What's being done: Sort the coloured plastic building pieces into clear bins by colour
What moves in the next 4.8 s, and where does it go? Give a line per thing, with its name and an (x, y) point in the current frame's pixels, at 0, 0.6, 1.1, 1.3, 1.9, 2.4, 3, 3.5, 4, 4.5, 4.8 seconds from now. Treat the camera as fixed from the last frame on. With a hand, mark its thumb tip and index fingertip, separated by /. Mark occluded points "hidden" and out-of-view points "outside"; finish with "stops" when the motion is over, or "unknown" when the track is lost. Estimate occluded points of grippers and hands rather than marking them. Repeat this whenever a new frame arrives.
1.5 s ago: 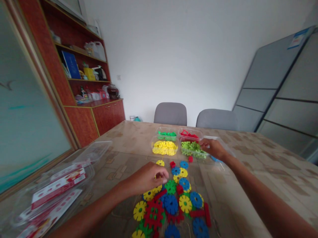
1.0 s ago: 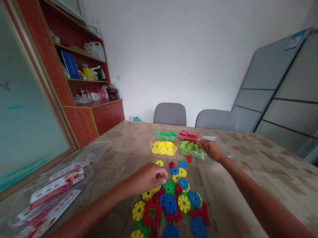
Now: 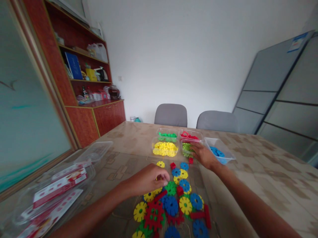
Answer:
left hand: (166, 183)/(168, 186) (165, 179)/(166, 183) (164, 181)/(166, 185) (164, 181)/(166, 185) (164, 181)/(166, 185) (163, 183)/(167, 186) (163, 182)/(167, 186) (163, 183)/(167, 186) (163, 180)/(165, 183) (149, 177)/(154, 170) (149, 188)/(157, 178)
right hand: (192, 153)/(188, 150) (202, 148)/(201, 145) (200, 148)/(201, 146) (199, 148)/(199, 145) (197, 147)/(198, 146) (199, 144)/(199, 145) (187, 146)/(187, 143) (188, 146)/(188, 143) (204, 141)/(199, 140) (203, 149)/(197, 148) (187, 171)/(182, 177)

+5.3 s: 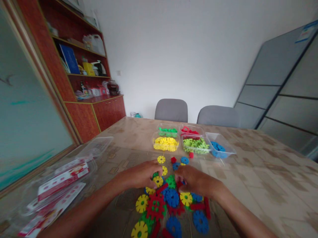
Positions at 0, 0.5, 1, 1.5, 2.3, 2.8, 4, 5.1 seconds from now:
red lattice piece: (156, 206) (156, 206) (156, 206) (156, 206) (159, 212) (176, 199) (175, 204) (175, 210)
small red gear piece: (180, 184) (185, 179) hidden hidden hidden hidden hidden hidden
red plastic stick: (162, 188) (166, 191) (168, 187) hidden hidden hidden hidden hidden
red plastic stick: (197, 206) (197, 206) (198, 196) (196, 201) (191, 194) hidden hidden hidden
red plastic stick: (156, 229) (156, 229) (156, 229) (156, 229) hidden hidden (162, 216) (164, 214)
left hand: (154, 189)/(160, 179) (162, 201)/(163, 192) (163, 188)/(163, 187) (160, 202)/(162, 199) (160, 210)/(165, 201) (169, 197)/(170, 188) (159, 210)/(163, 196) (158, 216)/(163, 199)
right hand: (182, 192)/(179, 187) (191, 182)/(183, 185) (200, 206)/(190, 198) (197, 205)/(190, 207) (193, 205)/(188, 201) (179, 183)/(177, 189) (177, 201)/(173, 192) (182, 225)/(172, 215)

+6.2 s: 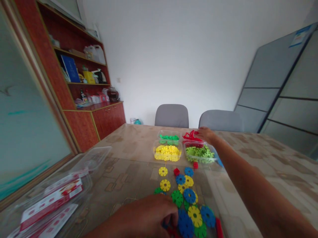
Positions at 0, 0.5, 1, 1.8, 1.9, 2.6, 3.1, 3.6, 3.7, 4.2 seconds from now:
red plastic stick: (219, 228) (219, 228) (218, 224) (217, 218) (217, 218) (215, 217) hidden hidden hidden hidden
red plastic stick: hidden hidden hidden hidden hidden (174, 237) (176, 209) (181, 194) (182, 194) (194, 139)
left hand: outside/(176, 230) outside/(177, 233) outside/(173, 227) (167, 222)/(168, 220) (165, 215)/(167, 214) outside (174, 214)/(177, 213) (175, 199)/(172, 196) (176, 200)/(173, 198) (172, 191)/(177, 184)
right hand: (193, 125)/(193, 123) (211, 168)/(210, 168) unknown

